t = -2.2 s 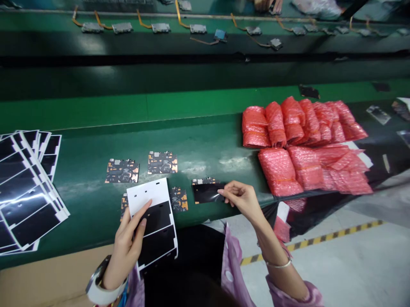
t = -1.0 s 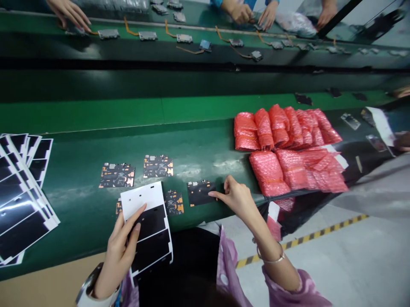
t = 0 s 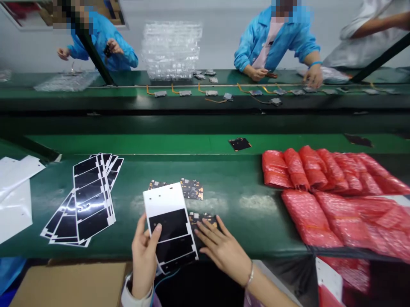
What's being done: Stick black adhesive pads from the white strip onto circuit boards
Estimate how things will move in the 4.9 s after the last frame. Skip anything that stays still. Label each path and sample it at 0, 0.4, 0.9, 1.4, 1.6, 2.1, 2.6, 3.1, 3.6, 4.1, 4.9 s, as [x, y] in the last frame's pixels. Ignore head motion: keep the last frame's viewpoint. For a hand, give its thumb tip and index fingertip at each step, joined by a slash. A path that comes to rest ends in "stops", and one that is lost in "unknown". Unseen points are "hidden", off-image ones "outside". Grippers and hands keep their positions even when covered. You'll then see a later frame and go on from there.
white backing strip: [170, 227] [209, 220] [214, 236] [216, 225] [220, 218] [214, 224] [162, 213] [155, 212] stops
circuit board: [202, 226] [211, 222] [222, 216] stops
black adhesive pad: [168, 224] [220, 225] [236, 245] [323, 225] hidden [252, 228] [233, 210] [229, 209] [226, 213] stops
black adhesive pad: [174, 249] [209, 245] [213, 242] [217, 240] [216, 239] [213, 239] [166, 224] [159, 221] stops
black adhesive pad: [179, 264] [189, 265] [201, 267] [214, 268] [213, 266] [208, 261] [171, 247] [166, 245] [166, 242] stops
left hand: [159, 223]/[149, 209] [203, 244]/[201, 228] [209, 256]/[214, 246] [206, 230]/[207, 209] [208, 228]/[211, 211] [198, 227]/[215, 207] [157, 221]/[154, 200] [152, 220]/[146, 199] [153, 218]/[147, 199] [151, 219]/[145, 200] [151, 219]/[144, 202]
right hand: [202, 246]/[193, 231] [221, 226]/[227, 215] [219, 253]/[211, 251] [271, 211]/[264, 203] [214, 251]/[210, 221] [231, 215]/[236, 222] [236, 213]/[239, 218] [230, 215]/[234, 221] [228, 217]/[234, 226] stops

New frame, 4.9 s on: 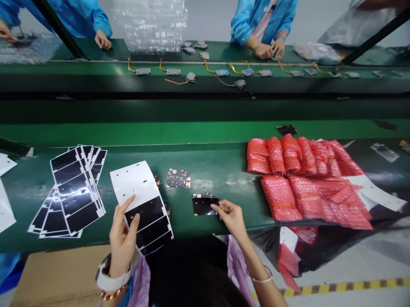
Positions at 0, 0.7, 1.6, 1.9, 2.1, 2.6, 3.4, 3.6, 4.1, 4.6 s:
white backing strip: [141, 206] [143, 206] [149, 216] [182, 205] [189, 207] [189, 216] [190, 217] [191, 208] [185, 221] [151, 199]
circuit board: [205, 204] [207, 203] [281, 131] stops
circuit board: [178, 178] [178, 178] [194, 189] [205, 189] stops
black adhesive pad: [206, 206] [208, 205] [281, 131] stops
black adhesive pad: [145, 213] [147, 215] hidden hidden [188, 238] [191, 239] [195, 238] [238, 199] [190, 252] [215, 191]
black adhesive pad: [152, 232] [154, 231] [153, 240] [184, 235] [191, 225] [191, 226] [191, 228] [191, 228] [187, 231] [159, 207]
black adhesive pad: [157, 245] [158, 244] [158, 254] [179, 250] [192, 247] [192, 249] [191, 254] [191, 255] [185, 252] [163, 230]
left hand: [138, 213]/[131, 197] [140, 213]/[132, 196] [139, 217]/[111, 199] [173, 215]/[155, 190] [186, 223]/[187, 206] [189, 231]/[193, 225] [188, 234]/[193, 226] [181, 228]/[174, 203] [175, 225]/[177, 208] [151, 209]/[155, 194]
right hand: [212, 204]/[216, 210] [210, 202]/[220, 206] [189, 201]/[183, 190] [196, 207]/[194, 197] [198, 204]/[203, 189] [188, 233]/[183, 225] [197, 224]/[194, 225] [230, 199]/[225, 195] [206, 208]/[204, 201] [216, 186]/[222, 189]

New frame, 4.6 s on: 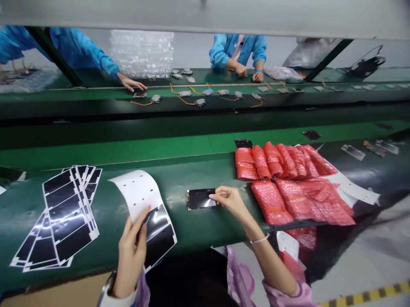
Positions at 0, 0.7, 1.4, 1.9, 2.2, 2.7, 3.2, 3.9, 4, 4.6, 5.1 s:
white backing strip: [147, 213] [150, 218] [149, 219] [149, 219] [149, 219] [122, 223] [106, 238] [175, 208] [174, 207] [178, 206] [176, 205]
circuit board: [199, 200] [199, 200] [199, 200] [199, 200] [199, 200] [191, 176] [237, 143] stops
circuit board: [142, 238] [142, 238] [142, 238] [142, 238] [142, 238] [142, 238] [147, 231] [196, 203] stops
black adhesive pad: [202, 198] [199, 199] [199, 199] [198, 200] [198, 200] [191, 178] [237, 143] stops
black adhesive pad: [155, 222] [156, 225] [155, 225] [154, 224] [154, 224] [129, 231] [107, 242] [175, 211] [177, 213] [205, 188] [183, 221]
black adhesive pad: [160, 245] [160, 247] [158, 247] [158, 246] [157, 247] [139, 252] [124, 260] [179, 234] [179, 234] [180, 235] [183, 243]
left hand: [147, 223]/[150, 208] [146, 226]/[149, 211] [145, 226]/[147, 211] [145, 226]/[147, 211] [145, 225]/[147, 211] [122, 233]/[116, 219] [98, 246]/[66, 240] [175, 233]/[178, 222] [177, 235]/[181, 225] [172, 234]/[160, 210] [171, 236]/[172, 221]
right hand: [209, 196]/[215, 198] [205, 197]/[210, 200] [205, 197]/[211, 201] [205, 197]/[210, 202] [203, 195]/[211, 200] [188, 196]/[193, 179] [153, 253]/[139, 245] [180, 223]/[179, 207] [176, 233]/[169, 222] [214, 189]/[208, 191] [187, 217]/[186, 198]

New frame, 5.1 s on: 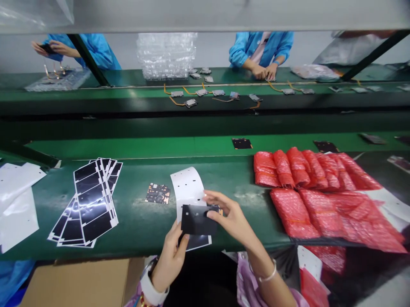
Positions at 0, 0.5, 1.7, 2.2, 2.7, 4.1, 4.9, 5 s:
white backing strip: [191, 203] [163, 198] [162, 196] [162, 196] [160, 195] [170, 179] stops
circuit board: [215, 207] [215, 207] [215, 207] [215, 207] [215, 207] [209, 200] stops
black adhesive pad: [200, 220] [214, 206] [212, 206] [212, 206] [212, 206] [210, 202] stops
black adhesive pad: [197, 241] [175, 223] [173, 222] [172, 222] [171, 222] hidden hidden hidden
left hand: [185, 233]/[187, 218] [166, 227]/[174, 210] [165, 224]/[170, 210] [165, 224]/[170, 210] [164, 224]/[169, 210] [199, 225]/[207, 208] stops
right hand: [205, 216]/[203, 198] [216, 199]/[220, 202] [214, 200]/[217, 203] [214, 200]/[217, 203] [214, 200]/[217, 203] [219, 203]/[223, 194] [220, 205]/[218, 210] [220, 206]/[218, 210]

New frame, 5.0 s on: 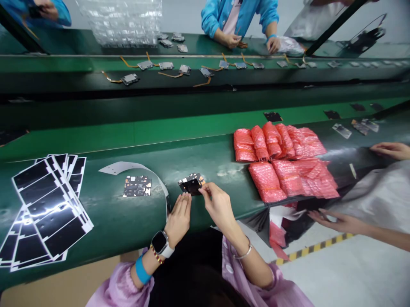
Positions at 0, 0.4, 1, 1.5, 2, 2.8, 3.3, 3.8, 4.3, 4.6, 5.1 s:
circuit board: [192, 184] [192, 184] [193, 183] [194, 182] [195, 182] [198, 182] [201, 181] [205, 179] [207, 178] [209, 176] [213, 176]
black adhesive pad: [192, 187] [194, 185] [197, 182] [196, 180] [202, 186] [217, 178] [214, 178] [217, 174] [216, 173] [216, 173] [223, 171]
left hand: [183, 211]/[192, 194] [182, 210]/[192, 194] [182, 212]/[192, 195] [186, 212]/[194, 194] [187, 212]/[194, 193] [186, 214]/[193, 196] [185, 214]/[192, 197] [186, 213]/[196, 194] [183, 214]/[196, 194] [183, 213]/[196, 194] [199, 208]/[202, 191]
right hand: [204, 189]/[202, 194] [205, 183]/[205, 187] [207, 184]/[206, 188] [209, 185]/[207, 189] [212, 195]/[209, 199] [209, 184]/[210, 189] [209, 182]/[209, 184] [210, 182]/[209, 185] [210, 183]/[208, 187] [210, 183]/[209, 187] [206, 201]/[201, 185]

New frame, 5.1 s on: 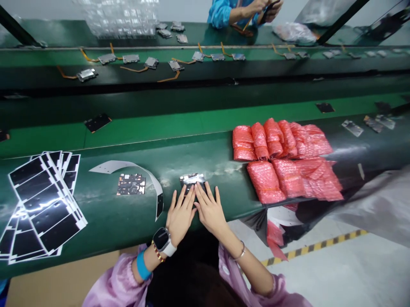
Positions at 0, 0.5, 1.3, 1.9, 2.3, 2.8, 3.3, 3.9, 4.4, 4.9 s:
white backing strip: [142, 168] [142, 168] [48, 247] [108, 220] [136, 209] [139, 205] [136, 222] [143, 201] outside hidden
circuit board: [193, 182] [190, 187] [192, 135] stops
circuit board: [131, 184] [131, 184] [126, 190] [166, 182] stops
black adhesive pad: [193, 183] [190, 189] [192, 136] stops
black adhesive pad: [160, 205] [135, 221] [78, 259] [118, 238] [143, 230] [149, 224] [152, 248] hidden hidden [181, 241]
left hand: [192, 208]/[196, 191] [179, 218]/[182, 200] [54, 271]/outside [101, 244]/[70, 229] [127, 233]/[104, 214] [140, 231]/[141, 229] [135, 234]/[141, 241] [122, 235]/[144, 229] outside [42, 285]/[28, 283]
right hand: [200, 200]/[196, 185] [187, 200]/[187, 182] [136, 189]/[126, 176] [187, 155]/[184, 147] [160, 200]/[156, 180] [155, 221]/[145, 222] [138, 242]/[124, 250] [145, 239]/[140, 248] unknown

